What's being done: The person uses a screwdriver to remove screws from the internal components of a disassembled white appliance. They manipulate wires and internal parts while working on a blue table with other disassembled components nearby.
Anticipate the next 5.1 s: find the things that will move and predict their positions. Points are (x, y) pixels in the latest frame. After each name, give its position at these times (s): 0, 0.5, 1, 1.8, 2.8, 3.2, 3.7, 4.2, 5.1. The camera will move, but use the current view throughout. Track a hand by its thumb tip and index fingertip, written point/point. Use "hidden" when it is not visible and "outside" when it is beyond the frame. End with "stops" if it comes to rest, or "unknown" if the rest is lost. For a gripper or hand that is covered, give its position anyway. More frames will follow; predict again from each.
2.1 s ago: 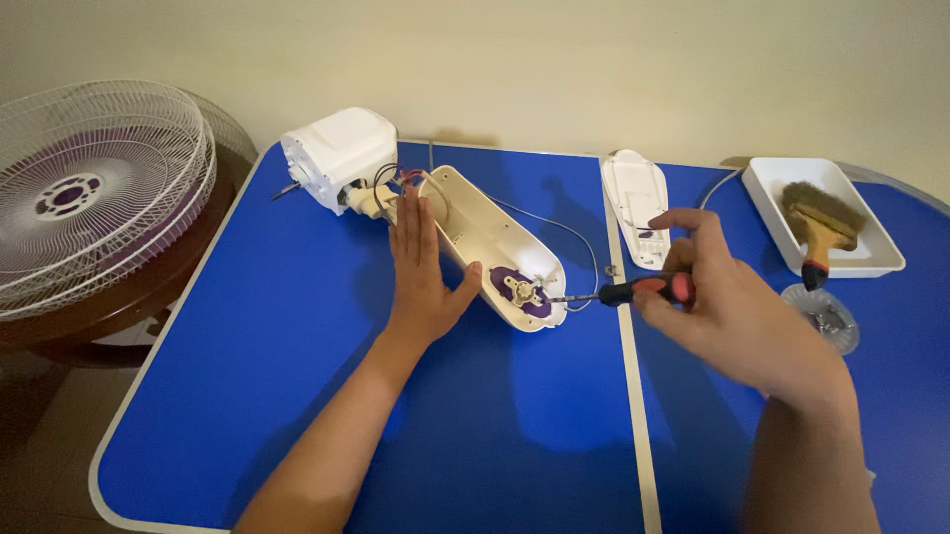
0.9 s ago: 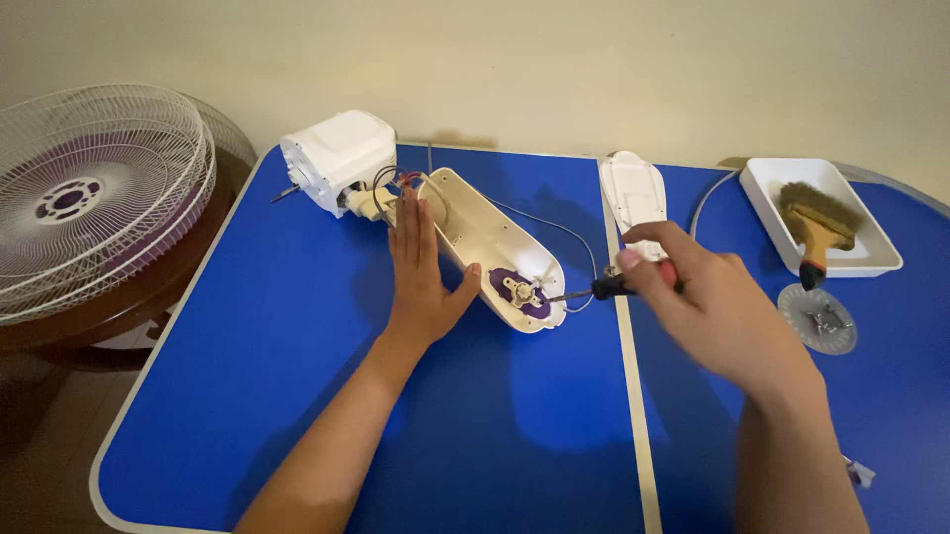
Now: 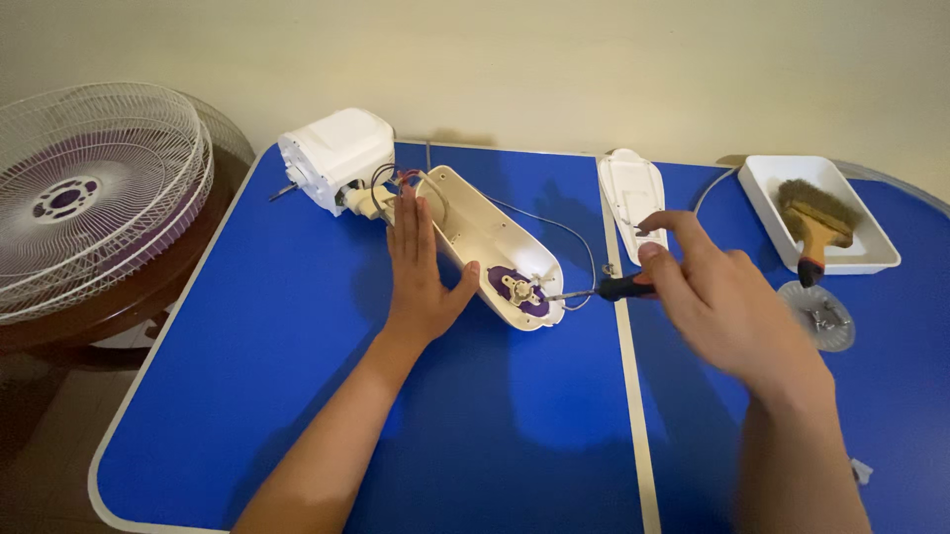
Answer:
black and red screwdriver: (610, 289) (611, 300) (612, 295) (615, 285) (621, 279) (632, 277) (676, 246) (717, 230) (717, 229)
small metal screw: hidden hidden hidden hidden hidden (557, 287) (586, 253) (640, 230) (642, 228)
left hand: (477, 263)/(417, 198) (477, 264)/(418, 198) (478, 266)/(418, 199) (502, 302)/(420, 197) (484, 264)/(425, 204) stops
right hand: (653, 252)/(658, 231) (653, 280)/(658, 243) (642, 278)/(679, 207) (629, 260)/(651, 225) (640, 262)/(653, 218) (658, 266)/(669, 237) (722, 239)/(717, 219) (764, 223)/(755, 216) (754, 217)/(754, 213)

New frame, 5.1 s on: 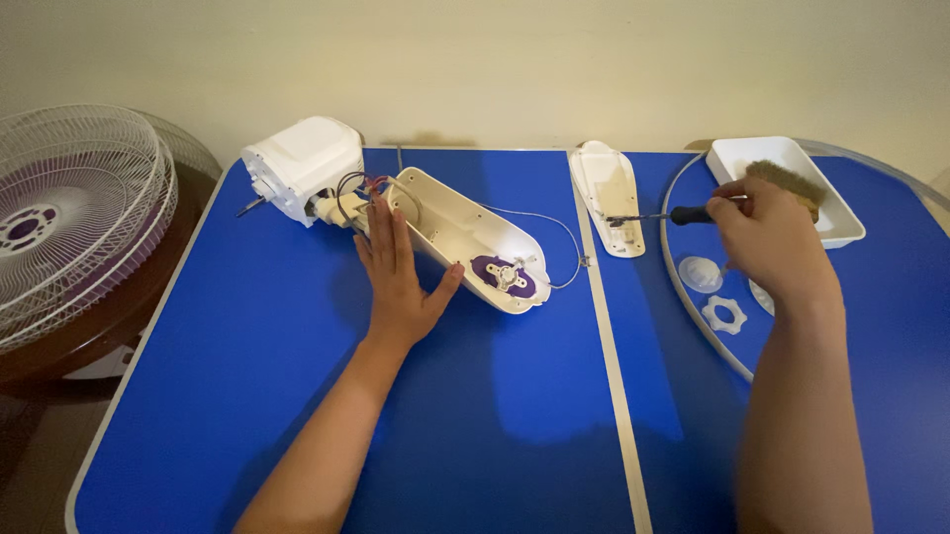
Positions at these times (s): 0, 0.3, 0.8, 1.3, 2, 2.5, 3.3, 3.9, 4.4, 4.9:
black and red screwdriver: (681, 215) (684, 219) (691, 211) (692, 207) (692, 214) (694, 216) (696, 217) (704, 222) (698, 210) (566, 205)
small metal screw: (610, 220) (611, 223) (611, 214) (614, 212) (615, 220) (618, 220) (619, 223) (626, 226) (594, 233) hidden
right hand: (715, 201)/(715, 198) (738, 185)/(728, 218) (746, 181)/(730, 202) (741, 182)/(738, 188) (743, 190)/(735, 207) (742, 192)/(736, 200) (749, 191)/(744, 204) (755, 200)/(751, 205) (760, 190)/(748, 181) (593, 214)/(590, 214)

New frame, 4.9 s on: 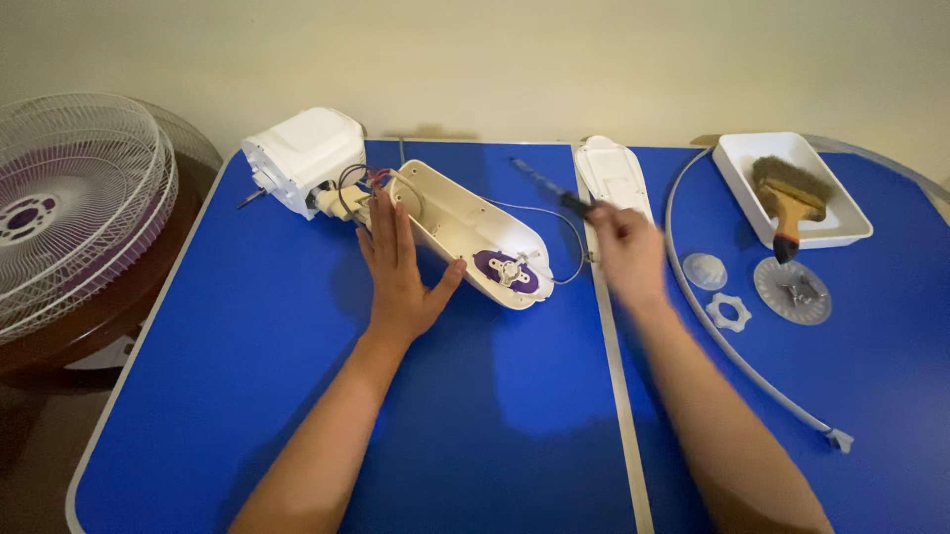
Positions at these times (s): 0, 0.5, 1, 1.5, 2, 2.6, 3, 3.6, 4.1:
black and red screwdriver: (570, 200) (536, 234) stops
right hand: (597, 210)/(595, 210) (566, 242)/(567, 235) (604, 235)/(606, 226) (601, 232)/(605, 219) (604, 236)/(600, 229) (606, 234)/(610, 230) (606, 236)/(608, 232) (613, 223)/(617, 221) (633, 219)/(629, 213)

